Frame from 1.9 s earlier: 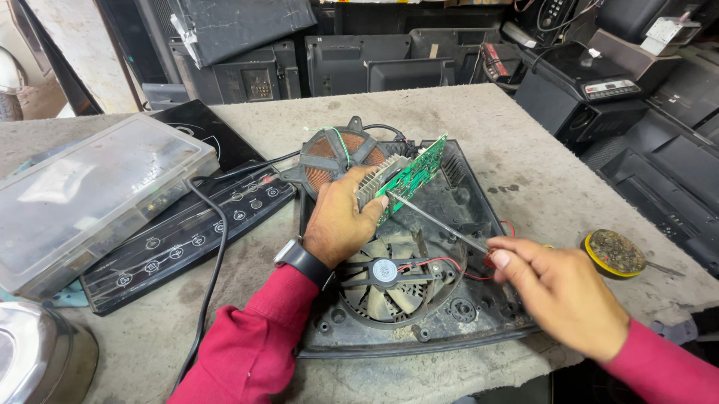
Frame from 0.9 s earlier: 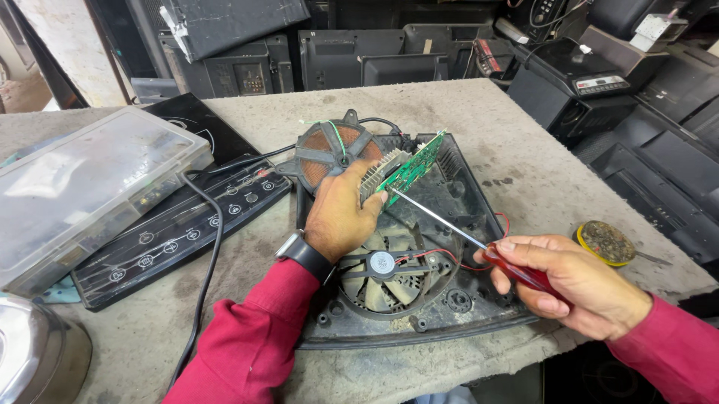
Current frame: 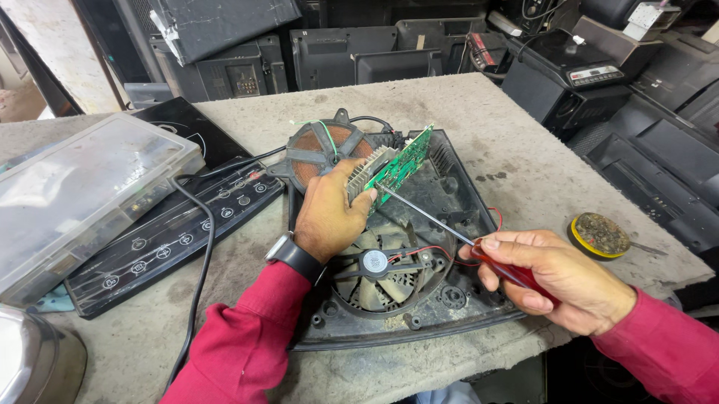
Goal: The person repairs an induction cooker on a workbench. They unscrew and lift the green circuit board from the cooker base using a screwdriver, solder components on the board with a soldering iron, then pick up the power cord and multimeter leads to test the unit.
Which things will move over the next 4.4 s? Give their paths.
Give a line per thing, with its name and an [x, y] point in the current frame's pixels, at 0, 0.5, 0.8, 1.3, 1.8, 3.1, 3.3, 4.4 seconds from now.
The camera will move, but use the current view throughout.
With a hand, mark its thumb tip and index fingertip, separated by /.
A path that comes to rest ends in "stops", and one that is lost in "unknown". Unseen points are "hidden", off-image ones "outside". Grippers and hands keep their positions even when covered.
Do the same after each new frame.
red-handled screwdriver: [471, 244] [471, 245] [470, 241] [467, 237] [464, 234] [471, 229] [471, 240] [475, 226]
right hand: [478, 254]/[473, 241] [485, 254]/[476, 250] [480, 256]/[477, 241] [475, 258]/[479, 233] [478, 246]/[466, 247] [486, 245]/[494, 240] [485, 242]/[481, 251] [486, 252]/[503, 234]

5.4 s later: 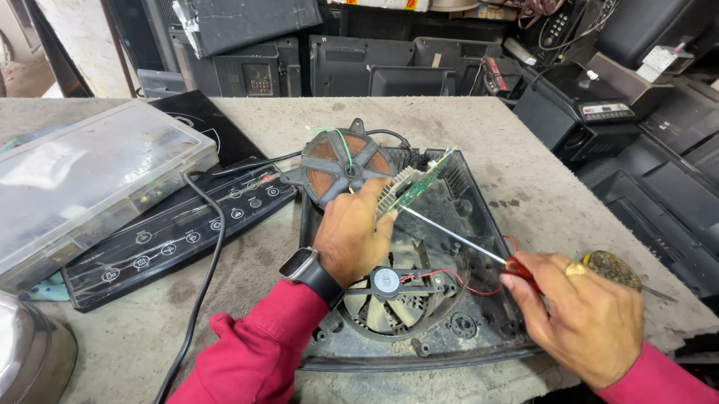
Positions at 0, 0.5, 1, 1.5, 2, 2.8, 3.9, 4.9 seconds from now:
red-handled screwdriver: [500, 260] [484, 260] [479, 230] [484, 232] [491, 240] [489, 266] [480, 273] [504, 265]
left hand: [392, 215]/[387, 181] [384, 207]/[376, 176] [374, 202]/[366, 179] [378, 202]/[367, 178] [384, 205]/[375, 177] [389, 208]/[382, 175] [390, 212]/[384, 182] [396, 215]/[390, 182]
right hand: [507, 282]/[516, 266] [498, 276]/[507, 261] [495, 246]/[506, 234] [499, 248]/[505, 238] [505, 265]/[512, 241] [504, 268]/[489, 262] [503, 285]/[485, 266] [518, 270]/[520, 268]

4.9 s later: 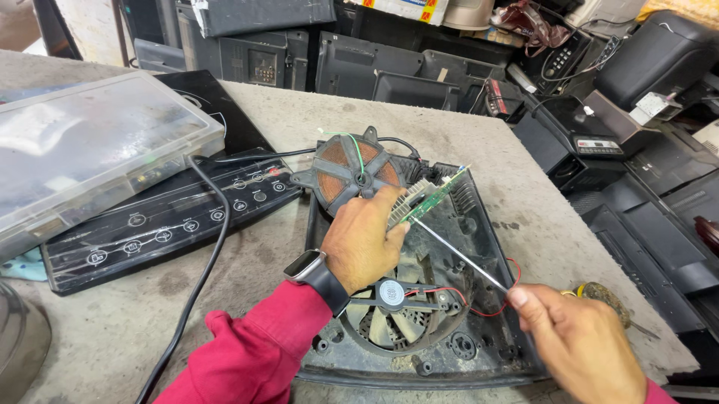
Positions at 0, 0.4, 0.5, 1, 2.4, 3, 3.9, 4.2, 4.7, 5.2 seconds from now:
green circuit board with heatsink: [427, 199] [427, 196] [428, 197] [429, 198] [427, 197] [426, 197] [425, 204] [415, 200] [406, 192] [401, 199]
red-handled screwdriver: [502, 288] [503, 288] [492, 294] [496, 292] [498, 281] [478, 276] [481, 287] [512, 282] [528, 243] [520, 236]
left hand: [403, 226]/[400, 193] [403, 225]/[398, 190] [403, 225]/[399, 191] [402, 225]/[398, 191] [397, 219]/[392, 186] [398, 220]/[393, 186] [395, 224]/[395, 189] [387, 201]/[379, 172] [363, 182]/[363, 170] [355, 185]/[353, 179]
right hand: [517, 296]/[517, 293] [506, 305]/[519, 292] [504, 298]/[504, 304] [507, 305]/[510, 293] [501, 309]/[506, 281] [500, 312]/[490, 277] [484, 295]/[471, 274] [516, 287]/[510, 268] [517, 214]/[526, 202] [423, 181]/[429, 148]

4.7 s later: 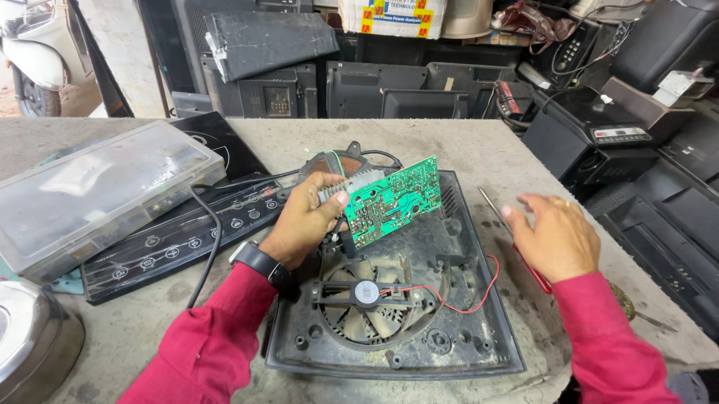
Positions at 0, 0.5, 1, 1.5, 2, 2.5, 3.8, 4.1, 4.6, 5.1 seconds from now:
right hand: [505, 212]/[516, 200] [406, 189]/[413, 157] [397, 194]/[416, 153] [399, 192]/[416, 156] [409, 190]/[432, 152] [399, 236]/[388, 207] [397, 247]/[378, 215] [395, 247]/[379, 213] [401, 242]/[377, 214] [397, 242]/[374, 217]

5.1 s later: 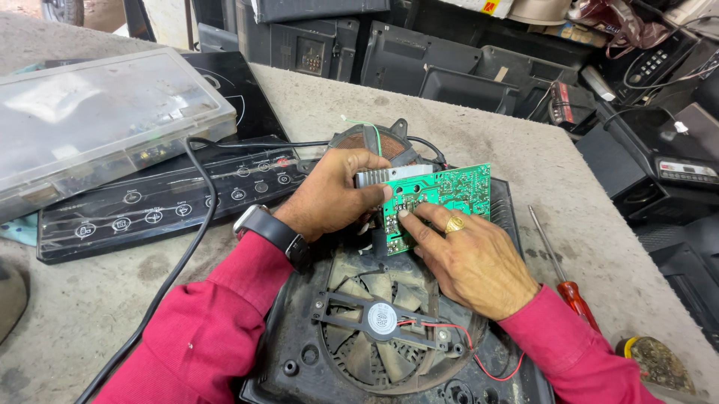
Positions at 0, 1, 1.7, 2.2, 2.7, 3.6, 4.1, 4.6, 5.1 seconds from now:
left hand: [390, 192]/[395, 178] [391, 194]/[397, 178] [393, 195]/[400, 174] [394, 196]/[402, 173] [391, 191]/[392, 170] [397, 187]/[395, 170] [399, 188]/[393, 174] [403, 190]/[397, 172] [404, 191]/[398, 171]

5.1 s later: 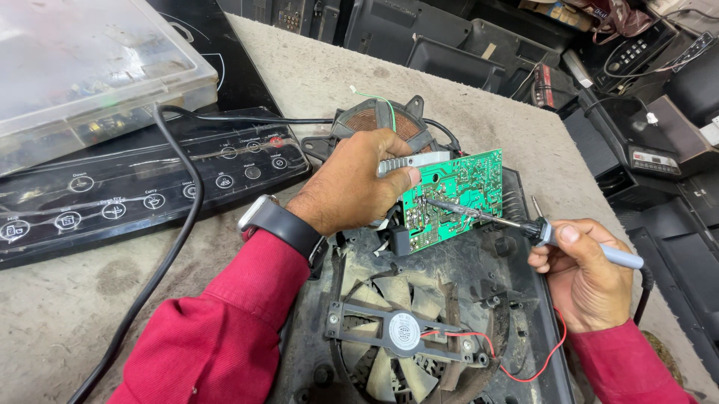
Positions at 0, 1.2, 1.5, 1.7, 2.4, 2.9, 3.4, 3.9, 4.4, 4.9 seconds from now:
soldering iron with grey-blue handle: [540, 231] [527, 277] [519, 279] [522, 274] [524, 271] [525, 274] [514, 290] [511, 283] [521, 281] [515, 282]
right hand: [570, 231]/[556, 230] [530, 293]/[549, 267] [523, 292]/[544, 270] [531, 289]/[549, 270] [536, 287]/[551, 268] [536, 290]/[552, 275] [515, 301]/[538, 284] [512, 299]/[534, 278] [522, 296]/[547, 276] [520, 297]/[537, 276]

